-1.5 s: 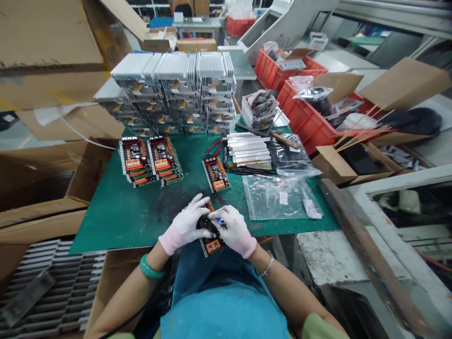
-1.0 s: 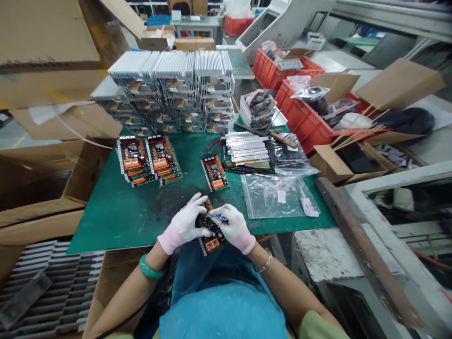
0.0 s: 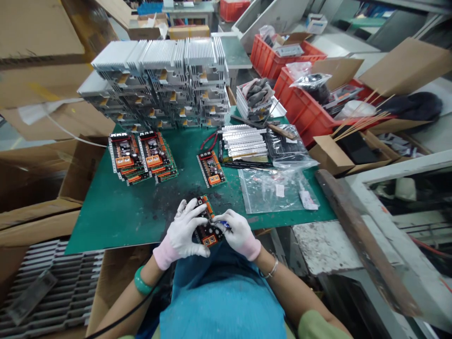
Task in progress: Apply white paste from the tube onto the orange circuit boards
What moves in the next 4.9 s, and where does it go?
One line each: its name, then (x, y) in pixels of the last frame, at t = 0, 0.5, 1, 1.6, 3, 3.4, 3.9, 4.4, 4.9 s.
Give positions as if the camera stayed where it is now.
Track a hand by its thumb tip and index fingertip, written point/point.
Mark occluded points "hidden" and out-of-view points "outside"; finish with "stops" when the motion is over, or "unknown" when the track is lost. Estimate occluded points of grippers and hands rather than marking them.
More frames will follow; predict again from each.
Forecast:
orange circuit board: (207, 224) (207, 222) (205, 219) (206, 220) (146, 142) stops
orange circuit board: (211, 168) (211, 168) (211, 168) (211, 168) (208, 187) (213, 220) (215, 240) stops
squeezed blue and white paste tube: (223, 224) (243, 230) (235, 242) (237, 237) (253, 205) (247, 207) (245, 219) (243, 227) (245, 224)
left hand: (211, 258)/(207, 222) (214, 250)/(210, 224) (213, 244)/(206, 241) (211, 246)/(204, 242) (212, 203)/(207, 202) (210, 206)/(208, 195) (212, 223)/(217, 220) (214, 230)/(217, 228) (214, 230)/(217, 228)
right hand: (217, 223)/(212, 222) (235, 230)/(229, 227) (230, 239)/(224, 238) (232, 235)/(227, 235) (249, 202)/(245, 195) (243, 204)/(238, 201) (236, 219)/(230, 215) (231, 227)/(227, 225) (234, 226)/(231, 223)

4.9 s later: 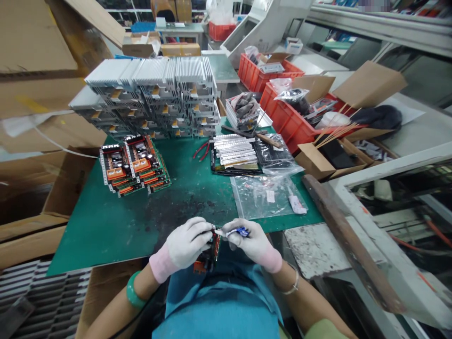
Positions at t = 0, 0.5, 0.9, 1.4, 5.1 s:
orange circuit board: (208, 250) (195, 215) (190, 203) stops
squeezed blue and white paste tube: (238, 232) (246, 216) (232, 226) (224, 217) hidden
left hand: (208, 240)/(211, 237) (190, 198)/(190, 195) (227, 222)/(239, 209) (220, 211)/(225, 205) unknown
right hand: (227, 235)/(224, 232) (249, 212)/(244, 209) (232, 217)/(223, 219) (227, 221)/(227, 224) (350, 140)/(355, 138)

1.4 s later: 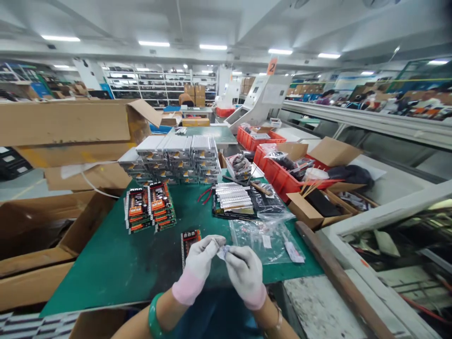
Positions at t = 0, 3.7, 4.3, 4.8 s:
right hand: (225, 257)/(225, 260) (340, 192)/(345, 191) (340, 188)/(347, 186) (364, 178)/(367, 180)

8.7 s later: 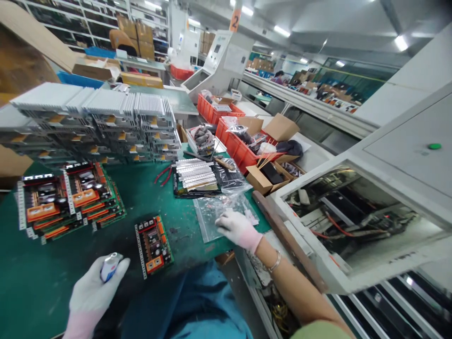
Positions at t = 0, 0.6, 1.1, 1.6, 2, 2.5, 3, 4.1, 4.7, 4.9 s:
full blue and white paste tube: (109, 267) (110, 268) (199, 253) (233, 218) (208, 206) (170, 188) (142, 259) (168, 273) (175, 274) (179, 275)
clear plastic zip bag: (221, 215) (222, 215) (228, 203) (237, 196) (230, 197) (226, 214) (232, 219) stops
left hand: (124, 259)/(118, 262) (125, 260)/(119, 261) (198, 253)/(197, 252) (234, 220)/(236, 217) (218, 202)/(226, 204) (174, 189)/(174, 185) (154, 254)/(154, 248) (170, 269)/(171, 265) (175, 272)/(177, 266) (179, 272)/(178, 270)
right hand: (218, 227)/(217, 225) (211, 250)/(210, 229) (226, 218)/(225, 219) (249, 206)/(245, 211) (240, 211)/(239, 212) (227, 226)/(225, 225) (201, 217)/(198, 211) (182, 268)/(178, 269) (187, 271)/(188, 271) (185, 278)/(191, 270)

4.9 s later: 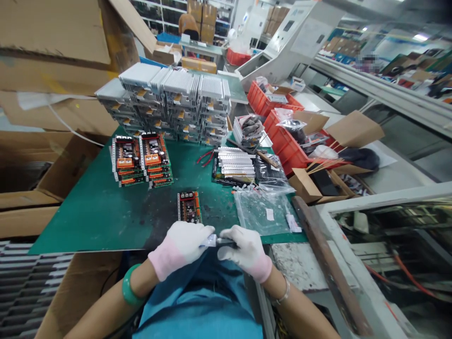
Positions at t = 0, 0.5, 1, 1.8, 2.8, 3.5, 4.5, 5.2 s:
full blue and white paste tube: (209, 241) (204, 236) (187, 224) (180, 213) (206, 221) (196, 211) (189, 217) (199, 217)
red-handled cutting pliers: (206, 157) (206, 157) (206, 157) (198, 157) (232, 197) (219, 224) (238, 184) (245, 163)
left hand: (208, 240)/(207, 237) (202, 234)/(199, 236) (187, 224)/(182, 227) (187, 213)/(183, 216) (212, 224)/(206, 224) (199, 212)/(204, 197) (197, 213)/(199, 216) (181, 205)/(184, 202)
right hand: (218, 244)/(220, 241) (213, 232)/(213, 238) (240, 174)/(241, 173) (197, 161)/(201, 157) (216, 211)/(208, 208) (221, 244)/(207, 217) (236, 189)/(237, 187) (207, 239)/(202, 214)

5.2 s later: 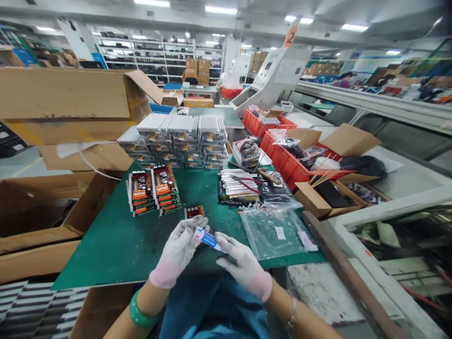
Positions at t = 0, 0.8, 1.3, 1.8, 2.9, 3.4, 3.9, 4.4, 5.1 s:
orange circuit board: (194, 215) (194, 215) (194, 215) (197, 225) (208, 250) stops
full blue and white paste tube: (208, 239) (214, 247) (213, 250) (237, 239) (244, 249) (227, 256) (216, 252) (216, 253) (236, 256)
left hand: (191, 228)/(194, 225) (225, 264)/(227, 263) (223, 264)/(218, 282) (208, 252)/(203, 240) (200, 236)/(202, 231) (208, 261)/(207, 240) (209, 265)/(207, 244) stops
right hand: (218, 262)/(212, 236) (226, 254)/(217, 246) (224, 258)/(215, 257) (246, 248)/(237, 247) (259, 261)/(257, 254) (241, 271)/(235, 261) (230, 266)/(219, 255) (228, 264)/(215, 257) (254, 265)/(247, 258)

